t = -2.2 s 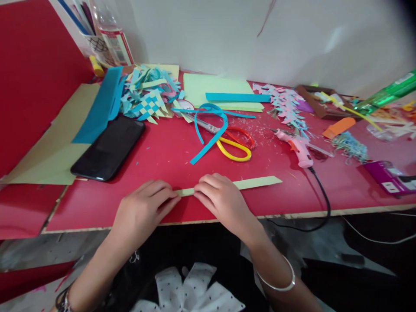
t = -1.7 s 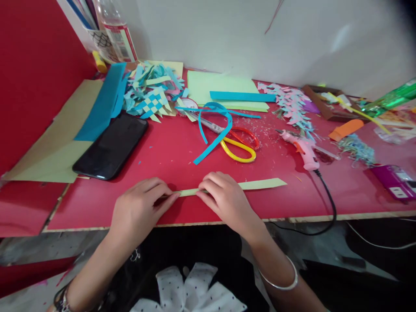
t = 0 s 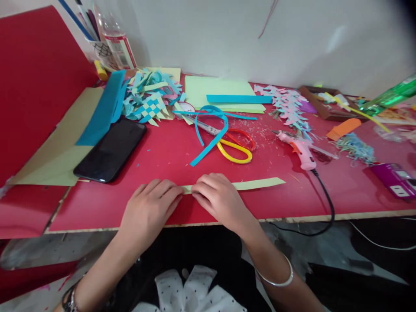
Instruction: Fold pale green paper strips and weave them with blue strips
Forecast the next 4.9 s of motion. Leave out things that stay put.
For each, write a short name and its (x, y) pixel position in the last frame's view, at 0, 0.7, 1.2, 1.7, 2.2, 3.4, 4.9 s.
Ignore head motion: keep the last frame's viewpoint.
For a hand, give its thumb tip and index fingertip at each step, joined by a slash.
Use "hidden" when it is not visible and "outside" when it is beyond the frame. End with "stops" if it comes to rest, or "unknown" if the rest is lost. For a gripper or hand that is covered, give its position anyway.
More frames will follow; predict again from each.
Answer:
pale green paper strip: (209, 188) (208, 187) (207, 187) (206, 186) (206, 185) (197, 189) (199, 191)
left hand: (178, 197)/(181, 193) (173, 187)/(166, 192) (166, 187)/(163, 190) (167, 188)/(161, 190) (164, 190)/(157, 191) (199, 196)/(198, 193) (200, 190)/(194, 192)
right hand: (195, 193)/(193, 194) (194, 187)/(201, 189) (194, 186)/(201, 188) (185, 188)/(198, 184) (193, 185)/(199, 185) (208, 189)/(208, 193) (244, 180)/(249, 183)

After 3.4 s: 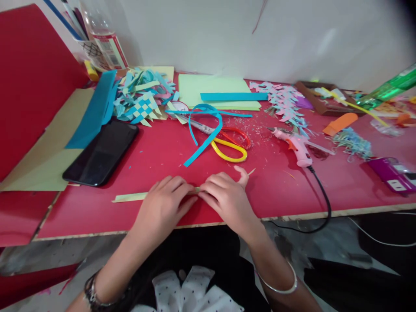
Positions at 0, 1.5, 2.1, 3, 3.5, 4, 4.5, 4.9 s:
right hand: (202, 190)/(202, 194) (239, 180)/(244, 182) (249, 177)/(255, 182) (249, 178)/(251, 180) (250, 178)/(246, 176) (230, 210)/(230, 185) (232, 188)/(223, 178) (228, 188)/(220, 183)

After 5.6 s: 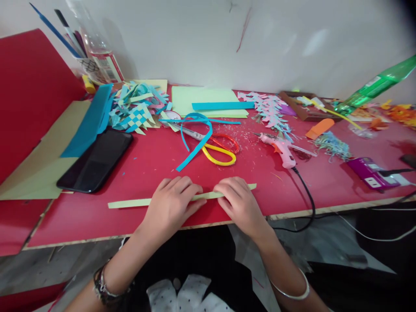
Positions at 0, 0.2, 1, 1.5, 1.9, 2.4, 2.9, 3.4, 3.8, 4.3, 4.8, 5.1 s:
left hand: (203, 199)/(199, 193) (197, 197)/(197, 197) (193, 195)/(185, 201) (187, 194)/(178, 203) (181, 197)/(173, 207) (190, 197)/(189, 198) (205, 199)/(208, 197) (215, 196)/(207, 201) (211, 194)/(204, 197) (206, 191)/(200, 196) stops
right hand: (222, 193)/(212, 191) (216, 196)/(210, 195) (209, 191)/(208, 194) (205, 190)/(211, 192) (209, 188)/(215, 190) (220, 187)/(222, 190) (226, 195)/(227, 199) (230, 194)/(228, 198) (230, 191)/(231, 194) (229, 189)/(233, 193) (237, 188)/(241, 192) (242, 186)/(247, 192)

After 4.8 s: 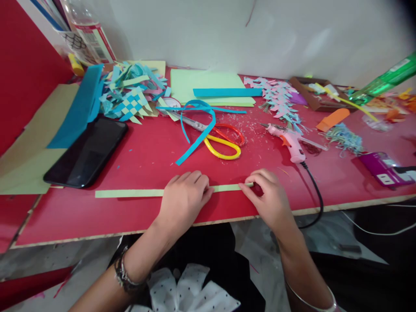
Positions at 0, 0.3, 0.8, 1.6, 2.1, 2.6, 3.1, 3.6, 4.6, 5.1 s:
left hand: (206, 187)/(201, 192) (206, 187)/(200, 191) (195, 190)/(191, 193) (180, 189)/(177, 192) (148, 191)/(148, 193) (124, 193)/(131, 193) (184, 206)/(195, 184) (202, 225)/(197, 191) (130, 234)/(127, 201) (133, 235)/(127, 200)
right hand: (241, 183)/(245, 188) (247, 182)/(251, 188) (248, 181)/(251, 187) (204, 189)/(207, 193) (209, 189)/(213, 193) (236, 187)/(241, 190) (242, 187)/(240, 180) (242, 186)/(240, 180) (137, 255)/(160, 197) (235, 213)/(247, 186)

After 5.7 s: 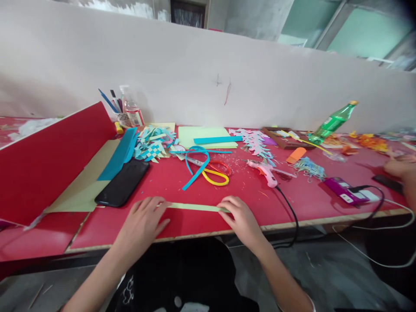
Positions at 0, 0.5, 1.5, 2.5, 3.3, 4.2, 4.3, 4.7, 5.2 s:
pale green paper strip: (190, 206) (177, 214) (175, 213) (175, 212) (187, 213) stops
left hand: (166, 216)/(170, 206) (194, 212)/(192, 217) (211, 212)/(204, 211) (172, 211)/(168, 214) (182, 213)/(180, 214) (169, 216)/(170, 216) (169, 215)/(168, 217) (157, 214)/(152, 218) (141, 215)/(133, 221)
right hand: (220, 210)/(216, 208) (220, 213)/(220, 215) (219, 210)/(222, 213) (229, 210)/(231, 213) (192, 213)/(191, 213) (187, 214)/(182, 217) (183, 215)/(182, 218) (180, 214)/(183, 216) (181, 213)/(186, 216)

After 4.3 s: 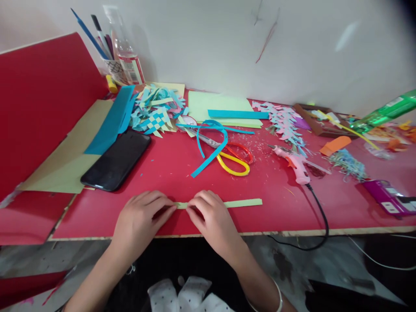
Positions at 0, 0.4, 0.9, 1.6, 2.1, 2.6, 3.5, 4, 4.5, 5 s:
pale green paper strip: (194, 205) (192, 205) (193, 205) (198, 206) (197, 205) (199, 205) (200, 203) (203, 203) (203, 199) (203, 197)
left hand: (173, 207)/(172, 207) (158, 205)/(152, 207) (138, 204)/(129, 208) (183, 234)/(187, 208) (186, 232)/(193, 204) (183, 231)/(193, 204) (169, 225)/(167, 200) (185, 206)/(186, 201) (189, 199)/(185, 214) (177, 199)/(170, 215)
right hand: (190, 208)/(189, 211) (186, 206)/(190, 209) (188, 205)/(194, 209) (203, 205)/(208, 207) (227, 204)/(234, 207) (245, 203)/(249, 207) (210, 216)/(202, 204) (208, 200)/(206, 206) (217, 195)/(214, 200) (228, 194)/(224, 185)

